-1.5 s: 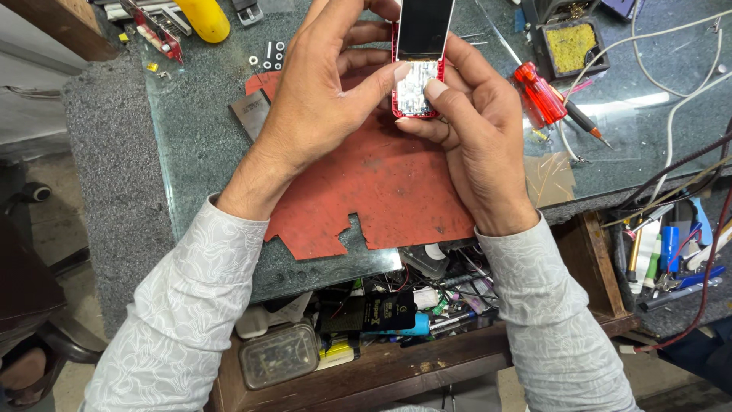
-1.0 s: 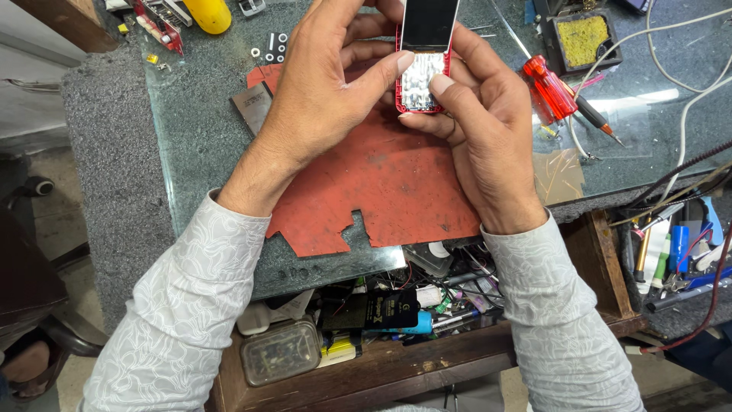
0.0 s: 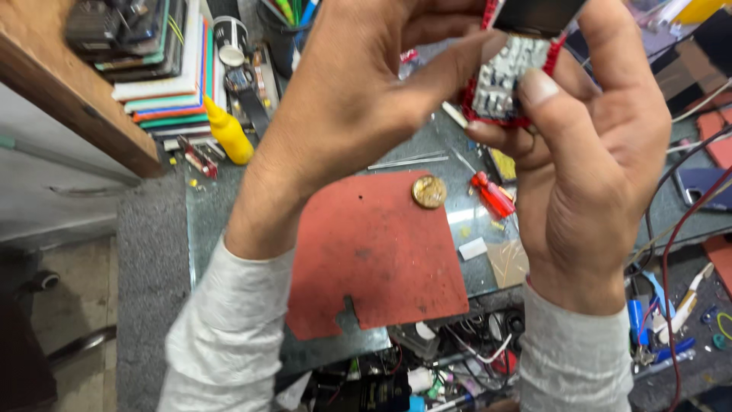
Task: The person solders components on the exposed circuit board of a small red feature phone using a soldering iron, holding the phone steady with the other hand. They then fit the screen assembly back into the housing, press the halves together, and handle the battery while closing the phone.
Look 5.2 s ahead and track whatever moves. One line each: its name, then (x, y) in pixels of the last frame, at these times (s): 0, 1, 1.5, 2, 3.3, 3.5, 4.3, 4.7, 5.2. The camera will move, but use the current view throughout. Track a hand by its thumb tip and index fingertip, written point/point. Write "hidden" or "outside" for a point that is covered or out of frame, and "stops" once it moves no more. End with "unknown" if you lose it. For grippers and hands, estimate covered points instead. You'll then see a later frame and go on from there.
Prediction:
small red feature phone: (524, 37) (491, 49) (491, 61) stops
left hand: (483, 53)/outside (443, 87)/outside (445, 94)/outside (442, 96)/outside (450, 97)/(458, 8) (449, 99)/(456, 12) (450, 99)/(460, 11) (451, 99)/(459, 6) (451, 97)/(463, 11)
right hand: (533, 78)/outside (500, 96)/(527, 4) (498, 104)/(525, 23) (498, 110)/(525, 23) (506, 108)/(530, 18) stops

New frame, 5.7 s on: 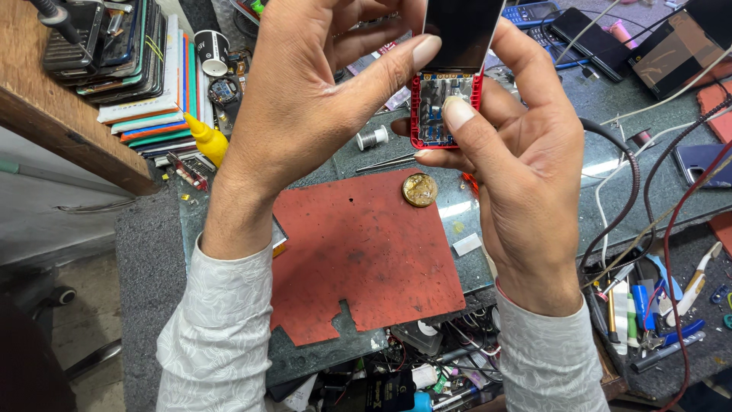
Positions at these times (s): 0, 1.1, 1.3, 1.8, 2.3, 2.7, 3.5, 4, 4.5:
left hand: (423, 56)/outside (424, 38)/(404, 9) (422, 42)/(407, 6) (416, 56)/(408, 5) (412, 46)/(410, 12) (399, 23)/(402, 18) (382, 29)/(387, 31) (379, 37)/(386, 24) (384, 32)/(397, 22)

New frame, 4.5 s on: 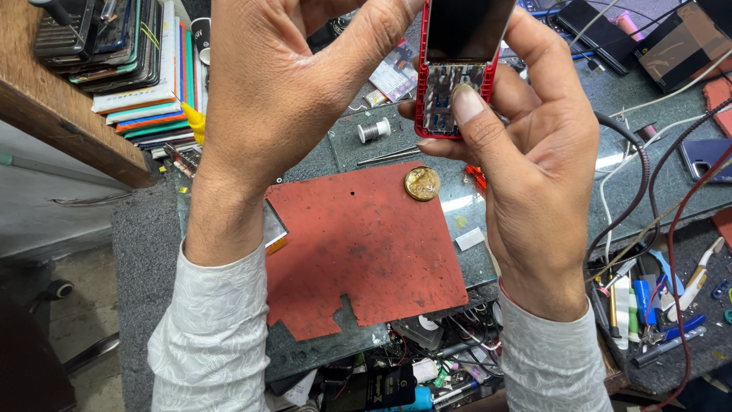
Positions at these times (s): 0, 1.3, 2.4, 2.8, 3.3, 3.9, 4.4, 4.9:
small red feature phone: (459, 55) (446, 65) (450, 66) (403, 179) (370, 211) (368, 212) (361, 217) (362, 231)
left hand: (392, 17)/(406, 7) (406, 28)/(411, 8) outside (642, 366)/(672, 317) outside/(593, 395) (517, 339)/(504, 294) (509, 334)/(487, 283) (360, 293)/(290, 241)
right hand: (460, 90)/(488, 7) (449, 93)/(461, 28) (453, 116)/(466, 40) (416, 235)/(419, 181) (375, 224)/(373, 191) (377, 230)/(378, 195) (371, 236)/(371, 202) (380, 245)/(376, 215)

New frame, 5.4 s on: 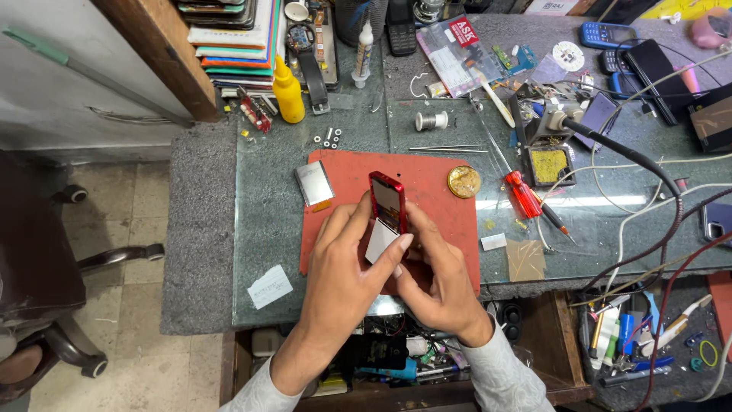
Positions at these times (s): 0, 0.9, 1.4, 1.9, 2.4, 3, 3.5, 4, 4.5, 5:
small red feature phone: (389, 215) (378, 233) (374, 235) (364, 216) (387, 226) (392, 249) (396, 253) (390, 252) (391, 255) (380, 238)
black and silver phone battery: hidden hidden hidden hidden (389, 238) (398, 256) (396, 262) (392, 262) (395, 261) hidden
left hand: (406, 241)/(376, 191) (376, 261)/(371, 203) (371, 263)/(373, 207) (362, 237)/(351, 196) (368, 238)/(396, 224) (388, 273)/(396, 226) (390, 277)/(399, 232) (385, 277)/(402, 252) (387, 282)/(403, 259) (369, 259)/(376, 233)
right hand: (402, 265)/(409, 201) (454, 221)/(458, 204) (444, 222)/(448, 208) (429, 234)/(435, 220) (391, 267)/(412, 227) (373, 298)/(412, 227) (375, 305)/(415, 244) (371, 311)/(409, 235) (376, 302)/(407, 259) (397, 280)/(404, 233)

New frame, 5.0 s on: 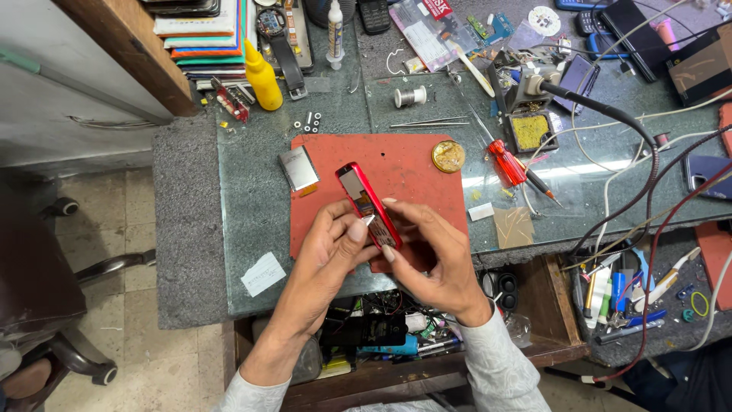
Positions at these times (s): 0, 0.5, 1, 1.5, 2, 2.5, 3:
small red feature phone: (368, 208) (372, 227) (367, 222) (362, 215) (389, 181) (366, 210) (352, 225)
left hand: (359, 228)/(366, 205) (362, 236)/(358, 213) (361, 230)/(347, 204) (336, 219)/(336, 195) (307, 218)/(297, 189) (351, 240)/(343, 215) (358, 248)/(356, 218)
right hand: (389, 249)/(392, 200) (408, 275)/(399, 203) (384, 259)/(393, 207) (378, 249)/(383, 218) (403, 215)/(408, 186) (385, 242)/(392, 217) (371, 270)/(388, 230)

